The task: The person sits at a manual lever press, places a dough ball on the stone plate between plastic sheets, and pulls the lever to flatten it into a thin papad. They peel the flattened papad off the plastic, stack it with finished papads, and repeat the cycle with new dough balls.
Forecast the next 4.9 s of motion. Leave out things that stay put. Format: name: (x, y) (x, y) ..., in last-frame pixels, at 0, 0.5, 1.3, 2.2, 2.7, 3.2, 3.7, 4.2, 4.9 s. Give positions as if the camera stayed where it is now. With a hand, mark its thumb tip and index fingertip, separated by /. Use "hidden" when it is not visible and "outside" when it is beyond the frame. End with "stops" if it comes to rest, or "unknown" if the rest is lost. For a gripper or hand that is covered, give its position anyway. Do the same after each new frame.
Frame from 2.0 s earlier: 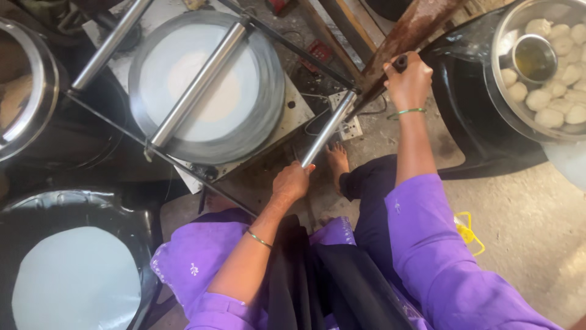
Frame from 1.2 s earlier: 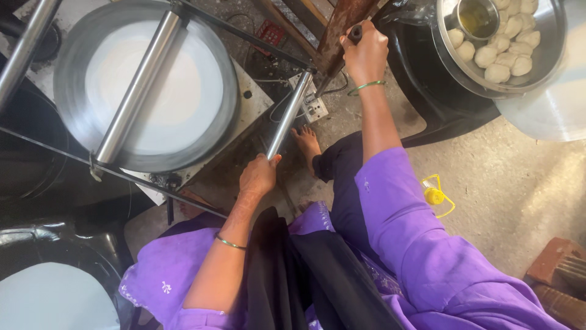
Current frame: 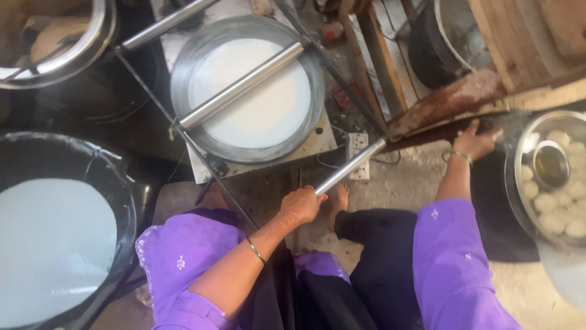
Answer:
black lever frame with steel rollers: (245, 90) (236, 84) (239, 100) (247, 87) (248, 89) (241, 84) stops
dark control lever with black knob: (483, 126) (467, 122) hidden hidden hidden hidden hidden hidden hidden
round translucent plastic sheet: (250, 93) (250, 93) (250, 93) (250, 93) (250, 93) (250, 93) (241, 80) stops
thin round papad: (252, 90) (252, 90) (252, 90) (252, 90) (252, 90) (252, 90) (241, 80) stops
left hand: (326, 196)/(309, 198) (315, 195)/(301, 189) (213, 194)/(199, 187) (201, 168)/(199, 166) (198, 169)/(199, 166) (260, 150)/(253, 142) (277, 133)/(271, 133) stops
right hand: (477, 111)/(506, 114) (459, 116)/(503, 120) (301, 175)/(303, 174) (325, 160)/(323, 160) (325, 163)/(322, 164) (325, 112)/(327, 107) (295, 79)/(309, 79) (297, 79)/(317, 79) (301, 71)/(319, 78)

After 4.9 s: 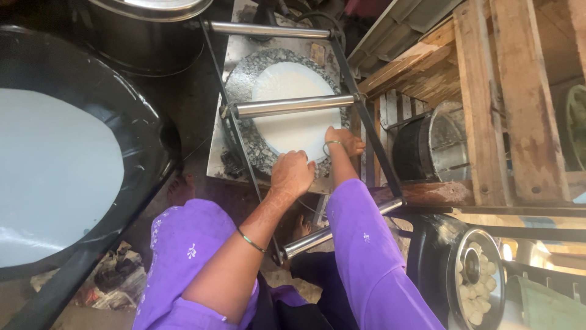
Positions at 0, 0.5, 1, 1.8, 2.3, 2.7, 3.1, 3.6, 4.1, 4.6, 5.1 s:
round translucent plastic sheet: (296, 112) (297, 111) (301, 114) (311, 151) (310, 150) (316, 145) (325, 138) (302, 141) (293, 172) (281, 145) (284, 134)
round translucent plastic sheet: (297, 114) (298, 113) (302, 115) (309, 155) (307, 156) (317, 158) (333, 160) (417, 171) (269, 17) outside (8, 95)
thin round papad: (296, 112) (295, 111) (299, 113) (308, 149) (306, 150) (321, 149) (336, 154) (407, 171) (253, 12) outside outside
round translucent plastic sheet: (41, 176) (41, 176) (41, 176) (41, 176) (41, 176) (41, 176) (41, 176) (41, 176) (41, 176) (41, 176) (20, 168)
left hand: (314, 163)/(303, 163) (314, 162)/(302, 161) (313, 160)/(303, 158) (334, 188)/(334, 174) (327, 178)/(323, 168) (313, 154)/(310, 155) (309, 136)/(305, 136) (268, 119)/(271, 126) (281, 118)/(283, 114) (291, 122)/(294, 118) (297, 122)/(300, 119)
right hand: (333, 126)/(341, 138) (342, 120)/(343, 127) (342, 126)/(338, 125) (345, 172)/(336, 171) (335, 175)/(327, 172) (347, 176)/(339, 174) (362, 174)/(360, 169) (472, 178)/(473, 165) (344, 45)/(336, 35) (99, 122)/(100, 111) (57, 237)/(41, 207)

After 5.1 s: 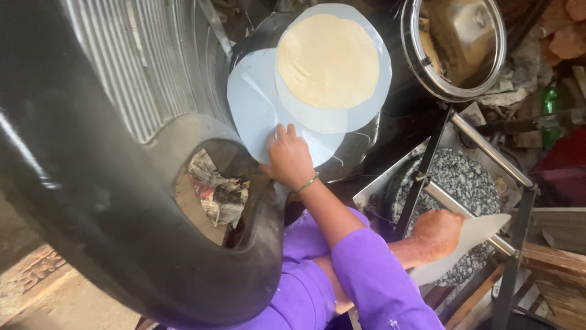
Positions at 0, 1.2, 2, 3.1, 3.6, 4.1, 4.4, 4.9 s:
black lever frame with steel rollers: (465, 220) (465, 220) (465, 220) (492, 255) (475, 242) stops
round translucent plastic sheet: (461, 243) (462, 254) (471, 153) (474, 170) (464, 191) (469, 182) (469, 188) (472, 179)
round translucent plastic sheet: (282, 112) (345, 81) (448, 285) (445, 235) stops
left hand: (468, 240)/(470, 239) (461, 235)/(462, 236) (420, 185)/(413, 170) (415, 189)/(422, 182) (410, 191)/(423, 184) (411, 196)/(420, 186) (410, 200)/(415, 186) (414, 194)/(417, 180)
right hand: (263, 164)/(274, 142) (412, 119)/(414, 108) outside outside outside outside outside/(489, 327) (418, 216)/(437, 211)

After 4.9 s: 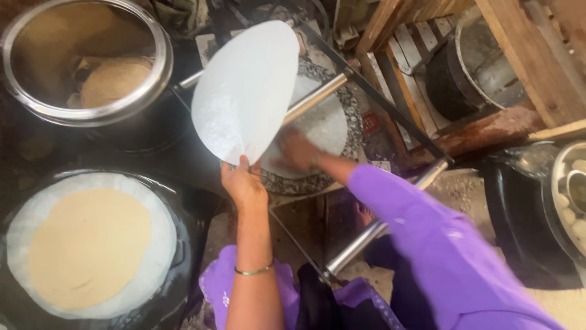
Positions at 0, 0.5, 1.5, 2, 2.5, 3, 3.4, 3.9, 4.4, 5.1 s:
round translucent plastic sheet: (245, 92) (249, 91) (317, 127) (308, 117) (293, 114) (288, 111) (264, 100) (243, 92) (251, 91) (252, 87)
pale dough ball: hidden hidden hidden hidden outside outside (434, 169) (296, 124) (303, 122) (301, 118)
left hand: (243, 156)/(232, 145) (245, 155)/(235, 144) (274, 160)/(277, 152) (270, 159)/(272, 148) (258, 157)/(264, 142) (257, 157)/(259, 143) (250, 155)/(248, 146) (240, 152)/(236, 142) (248, 146)/(245, 138) (251, 142)/(248, 134)
right hand: (270, 157)/(277, 128) (265, 146)/(265, 132) (332, 167)/(344, 136) (378, 190)/(380, 180) (565, 239)/outside outside (437, 170)/(432, 162) (265, 150)/(284, 117) (279, 153)/(283, 119) (270, 139)/(277, 106)

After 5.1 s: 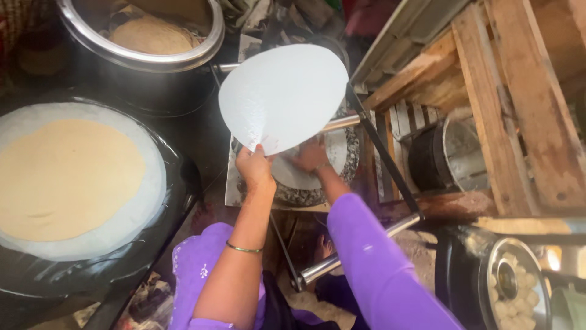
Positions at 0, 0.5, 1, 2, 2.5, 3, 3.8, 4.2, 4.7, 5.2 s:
black lever frame with steel rollers: (307, 138) (307, 138) (307, 138) (307, 138) (307, 138) (307, 138) (329, 150) (336, 142) (315, 148) (310, 152)
dark control lever with black knob: hidden hidden hidden hidden hidden hidden (460, 237) (463, 227) (456, 232) (442, 241)
round translucent plastic sheet: (282, 97) (292, 104) (359, 177) (305, 144) stops
left hand: (260, 144)/(260, 136) (267, 145)/(268, 137) (290, 141)/(303, 155) (300, 148)/(273, 152) (298, 150)/(272, 151) (317, 181)/(301, 177) (351, 262)/(329, 257) (357, 265)/(336, 262) (339, 266)/(323, 258) (332, 266)/(316, 255)
right hand: (277, 148)/(292, 122) (315, 170)/(325, 153) (410, 204)/(410, 195) (335, 167)/(347, 161) (284, 153)/(297, 126) (297, 160)/(307, 143) (450, 228)/(477, 234) (459, 218)/(481, 217) (449, 218)/(456, 225) (433, 233)/(438, 237)

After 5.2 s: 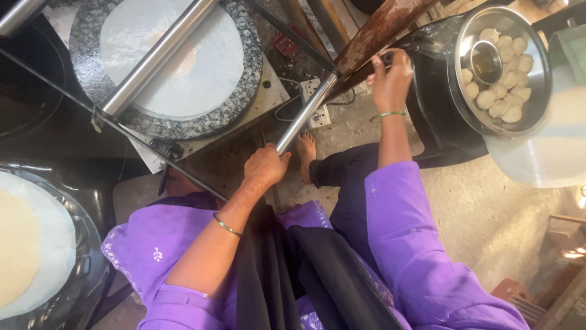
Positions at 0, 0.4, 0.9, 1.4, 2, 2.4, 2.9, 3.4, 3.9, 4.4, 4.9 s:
black lever frame with steel rollers: (165, 57) (166, 57) (171, 51) (171, 50) (171, 51) (171, 54) (176, 49) (172, 51) (175, 49) stops
dark control lever with black knob: (387, 60) (377, 63) (392, 52) (398, 44) (395, 43) (397, 41) (385, 44) (417, 39) (430, 30) (425, 32) hidden
left hand: (290, 155)/(272, 154) (292, 152)/(275, 151) (292, 150)/(279, 153) (291, 152)/(276, 154) (290, 154)/(274, 155) (289, 155)/(272, 157) (289, 155)/(273, 156) (291, 153)/(277, 154) (295, 152)/(282, 153) (297, 148)/(284, 149) (292, 145)/(286, 145)
right hand: (374, 57)/(382, 58) (364, 61)/(372, 60) (378, 48)/(386, 50) (384, 38)/(392, 42) (383, 38)/(392, 40) (385, 34)/(395, 39) (373, 42)/(384, 43) (405, 30)/(421, 35) (422, 10)/(438, 14) (415, 25)/(454, 23) (337, 72)/(338, 81)

